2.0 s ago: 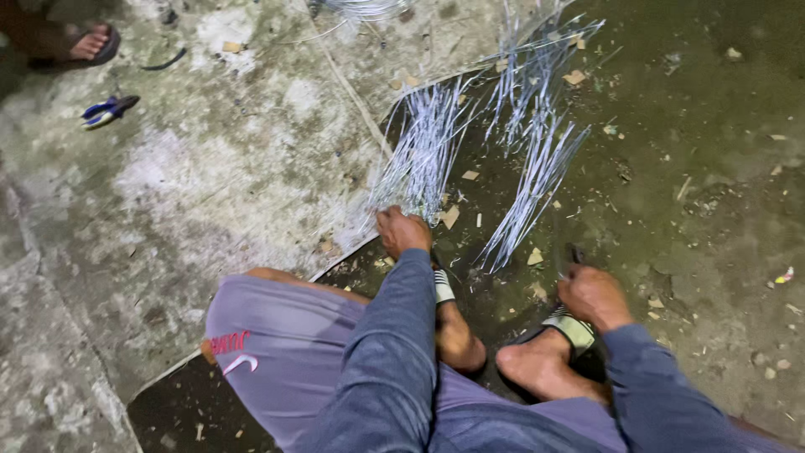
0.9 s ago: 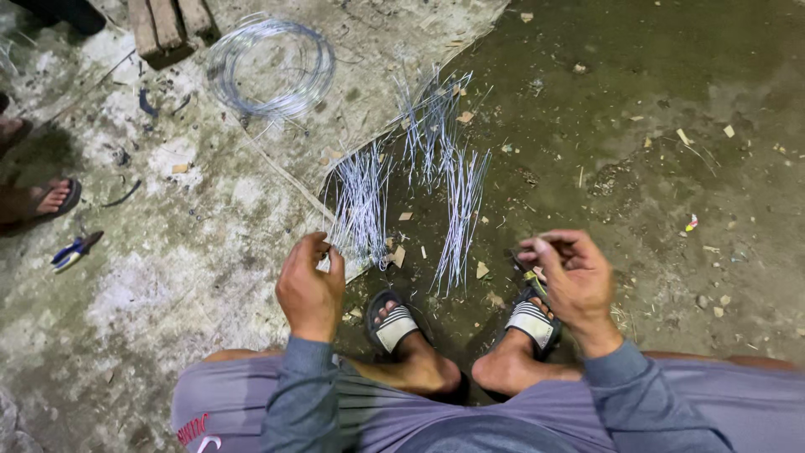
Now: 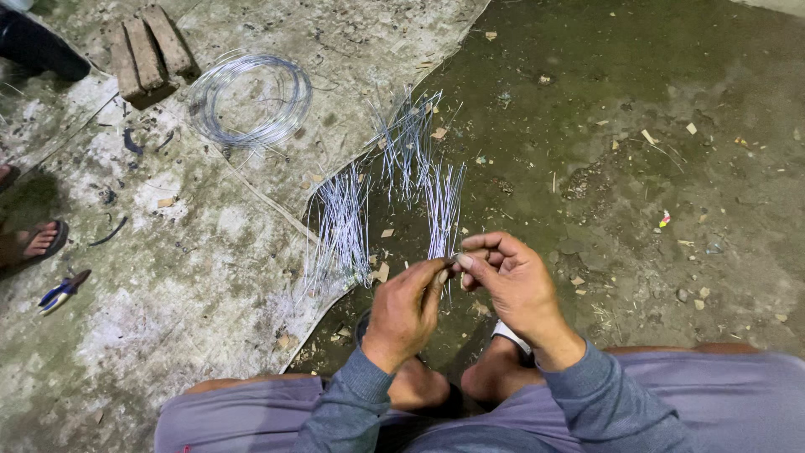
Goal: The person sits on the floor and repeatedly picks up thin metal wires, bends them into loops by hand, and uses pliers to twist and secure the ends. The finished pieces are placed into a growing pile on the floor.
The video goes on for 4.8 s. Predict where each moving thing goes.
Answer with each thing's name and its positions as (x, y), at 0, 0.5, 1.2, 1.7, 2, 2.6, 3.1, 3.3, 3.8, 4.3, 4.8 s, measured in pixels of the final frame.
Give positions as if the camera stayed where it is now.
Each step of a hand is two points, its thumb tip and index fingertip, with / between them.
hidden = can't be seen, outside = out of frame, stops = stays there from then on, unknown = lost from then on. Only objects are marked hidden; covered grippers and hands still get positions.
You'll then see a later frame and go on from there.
thin folded silver wire strands: (453, 260) (483, 251) (493, 245) (500, 252) (505, 253) (508, 256) (493, 250) (496, 251) (489, 249) (498, 257) (491, 258)
left hand: (441, 277)/(445, 261) (476, 269)/(476, 264) (480, 263)/(494, 275) (474, 279)/(493, 288) (474, 282)/(489, 294) (472, 285)/(486, 298) (447, 291)/(456, 306) (443, 298)/(449, 315) (436, 289)/(434, 287) (494, 261)/(496, 256) (487, 273)/(488, 258)
right hand: (469, 258)/(465, 243) (507, 235)/(501, 229) (505, 236)/(500, 243) (558, 195)/(553, 200) (587, 183)/(571, 185) (611, 176)/(587, 182) (573, 199)/(554, 197) (558, 210)/(548, 207) (538, 228)/(534, 226) (513, 253)/(508, 253) (503, 258)/(501, 259)

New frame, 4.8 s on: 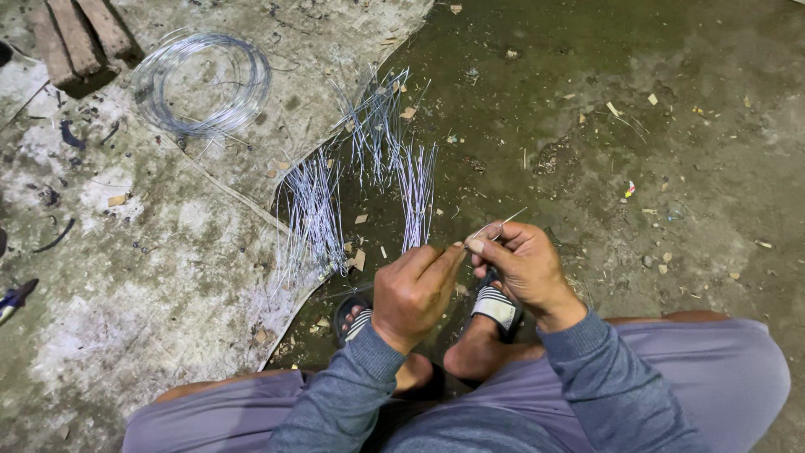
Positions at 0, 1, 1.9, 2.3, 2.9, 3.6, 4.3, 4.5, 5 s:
thin folded silver wire strands: (463, 245) (436, 239) (447, 266) (458, 285) (462, 290) (450, 278) (442, 277) (445, 283) (445, 289)
left hand: (459, 262)/(459, 247) (431, 247)/(435, 244) (440, 275)/(440, 264) (447, 295)/(451, 283) (449, 303)/(454, 292) (438, 288)/(438, 285) (430, 284)/(433, 275) (433, 290)/(434, 286) (433, 296)/(435, 285)
right hand: (476, 244)/(474, 245) (448, 270)/(445, 258) (475, 308)/(460, 294) (471, 273)/(456, 273) (480, 275)/(471, 272) (470, 282)/(466, 272) (462, 297)/(455, 293) (461, 287)/(460, 280) (459, 300)/(451, 308)

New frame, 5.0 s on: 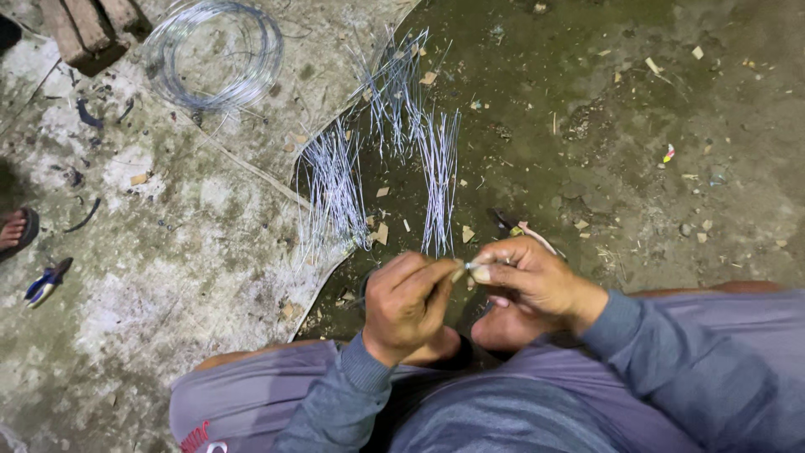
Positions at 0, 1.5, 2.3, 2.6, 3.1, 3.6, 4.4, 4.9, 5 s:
pliers with yellow-green and pink handles: (521, 232) (521, 232) (521, 232) (521, 232) (516, 239) (515, 241) (427, 245) (415, 251) (420, 253)
thin folded silver wire strands: (465, 266) (449, 287) (452, 247) (421, 193) (418, 200) (400, 198) (397, 179) (407, 196) (407, 197)
left hand: (453, 274)/(455, 263) (462, 296)/(461, 285) (454, 264)/(439, 235) (446, 269)/(442, 245) (435, 263)/(427, 251) (430, 259)/(423, 240) (408, 245)/(408, 228) (438, 258)/(444, 252) (438, 259)/(445, 250)
right hand: (479, 275)/(471, 284) (490, 284)/(490, 290) (472, 238)/(465, 238) (446, 265)/(444, 264) (480, 240)/(479, 228) (524, 263)/(556, 241) (491, 262)/(483, 240) (481, 259)/(475, 234) (481, 259)/(481, 240)

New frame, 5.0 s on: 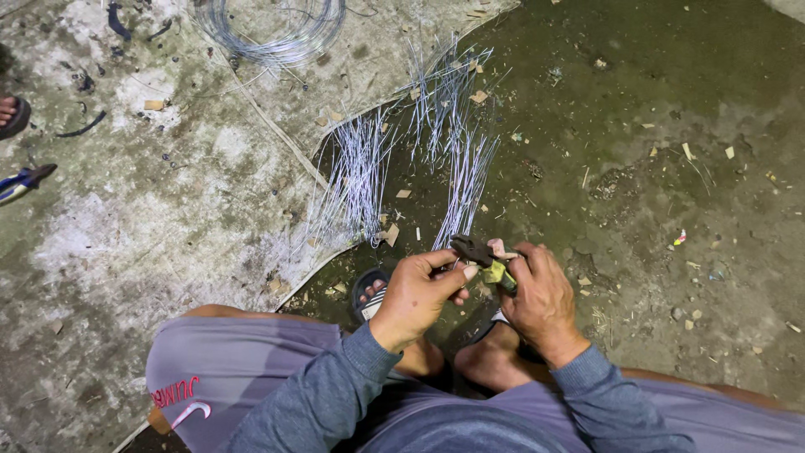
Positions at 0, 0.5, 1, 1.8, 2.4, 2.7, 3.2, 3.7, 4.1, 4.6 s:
pliers with yellow-green and pink handles: (492, 264) (495, 264) (508, 272) (501, 275) (558, 245) (540, 259) (547, 242) (550, 263) (527, 309) (522, 313)
thin folded silver wire strands: (459, 201) (461, 195) (506, 163) (476, 200) (507, 177) (560, 192) (545, 193) (571, 174) (568, 177) (572, 196)
left hand: (473, 271)/(479, 264) (470, 269)/(479, 261) (477, 286)/(486, 272) (475, 274)/(478, 270) (486, 290)/(482, 271) (476, 281)/(482, 273) (481, 277)/(494, 272) (468, 269)/(476, 260) (468, 268)/(472, 256) (474, 276)/(476, 262)
right hand: (504, 282)/(512, 264) (516, 284)/(518, 263) (534, 289)/(535, 265) (516, 297)/(517, 278) (513, 278)/(511, 262) (499, 278)/(503, 266) (503, 276)/(505, 267) (520, 287)/(518, 279) (521, 334)/(516, 312) (521, 339)/(517, 314)

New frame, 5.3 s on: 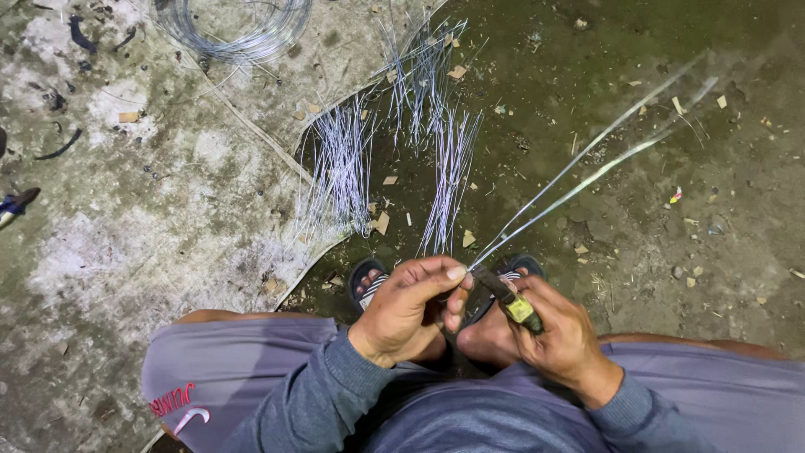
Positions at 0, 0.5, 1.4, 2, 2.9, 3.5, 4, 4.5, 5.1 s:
pliers with yellow-green and pink handles: (514, 305) (509, 303) (503, 288) (502, 291) (499, 288) (498, 290) (497, 289) (500, 239) (521, 277)
thin folded silver wire strands: (572, 182) (572, 184) (555, 185) (565, 167) (560, 154) (555, 147) (557, 156) (515, 155) (499, 138)
left hand: (455, 269)/(467, 284) (455, 269)/(469, 283) (460, 265)/(456, 254) (459, 262)/(461, 259) (452, 255)/(463, 263) (452, 254)/(463, 262) (451, 255)/(457, 265) (448, 250)/(467, 246) (448, 245)/(454, 240)
right hand: (516, 315)/(506, 289) (497, 324)/(491, 300) (503, 315)/(498, 287) (496, 314)/(494, 295) (490, 312)/(493, 301) (490, 320)/(482, 304) (487, 311)/(487, 290) (497, 265)/(507, 263) (490, 243)/(491, 235)

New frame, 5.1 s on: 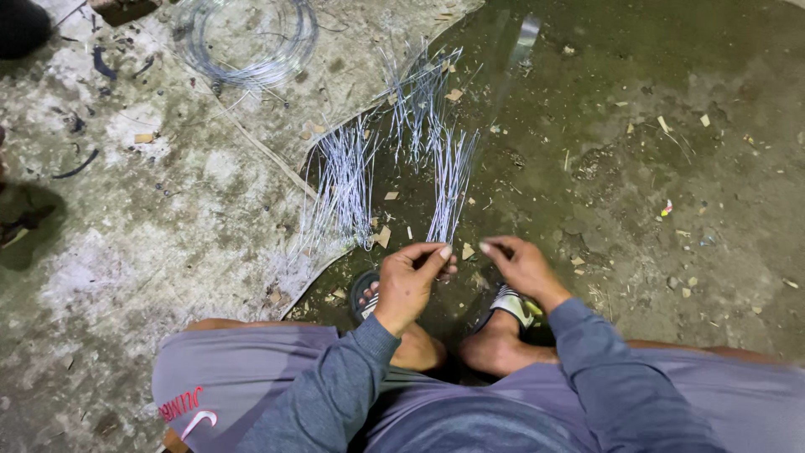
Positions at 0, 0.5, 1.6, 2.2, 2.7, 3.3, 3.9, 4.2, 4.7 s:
thin folded silver wire strands: (485, 145) (526, 197) (468, 191) hidden hidden (410, 69) stops
thin folded silver wire strands: hidden hidden hidden hidden (301, 240) (313, 218) (405, 211) (450, 233) (497, 241)
left hand: (446, 251)/(452, 247) (458, 268)/(455, 262) (441, 282)/(427, 269) (360, 246)/(345, 244) (285, 273)/(282, 274) (314, 248)/(310, 231) (398, 224)/(402, 214) (439, 235)/(439, 228) (482, 256)/(484, 244)
right hand: (488, 252)/(488, 245) (463, 261)/(460, 265) (462, 243)/(458, 245) (450, 192)/(453, 193) (446, 277)/(453, 281) (449, 263)/(446, 264) (475, 239)/(465, 233) (488, 252)/(479, 244) (516, 236)/(515, 239)

